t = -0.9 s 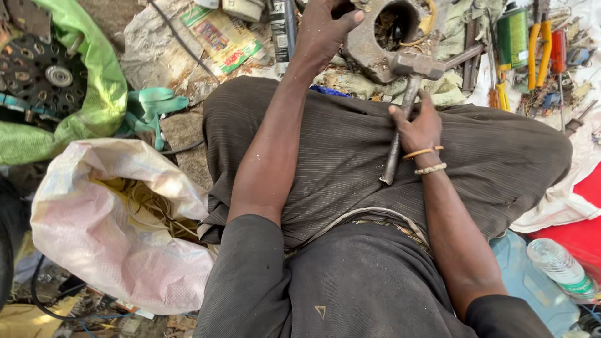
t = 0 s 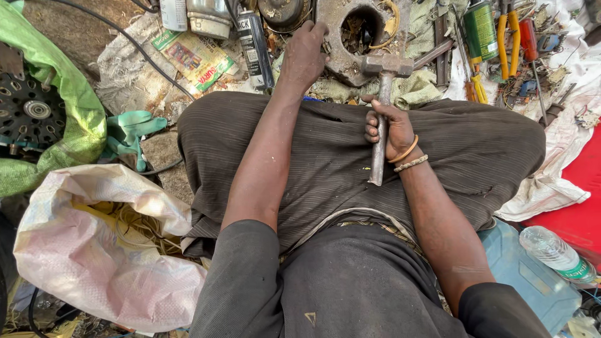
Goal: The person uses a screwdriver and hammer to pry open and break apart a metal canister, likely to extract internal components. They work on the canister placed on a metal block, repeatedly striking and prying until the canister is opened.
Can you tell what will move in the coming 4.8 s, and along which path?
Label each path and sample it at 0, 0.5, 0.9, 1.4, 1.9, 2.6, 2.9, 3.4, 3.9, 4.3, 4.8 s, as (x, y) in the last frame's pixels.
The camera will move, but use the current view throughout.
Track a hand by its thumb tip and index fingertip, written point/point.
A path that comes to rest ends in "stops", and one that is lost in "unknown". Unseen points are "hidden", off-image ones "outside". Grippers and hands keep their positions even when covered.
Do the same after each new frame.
steel hammer with metal handle: (384, 99) (387, 101) (383, 73) (384, 56) (363, 66) (381, 51) (363, 70) (366, 71) (377, 75) (411, 73) (395, 71)
left hand: (328, 56)/(326, 34) (330, 60)/(330, 43) (337, 61)/(331, 45) (339, 59)/(332, 46) (339, 60)/(330, 45) (340, 60)/(328, 40) (336, 59)/(331, 39) (336, 64)/(335, 43) (339, 67)/(333, 45) stops
right hand: (378, 104)/(365, 100) (380, 105)/(368, 103) (370, 98)/(377, 89) (364, 79)/(388, 52) (354, 73)/(372, 53) (367, 78)/(387, 54) (350, 78)/(365, 63) (352, 83)/(368, 68) (358, 86)/(388, 67) (379, 87)/(404, 59) (368, 78)/(394, 56)

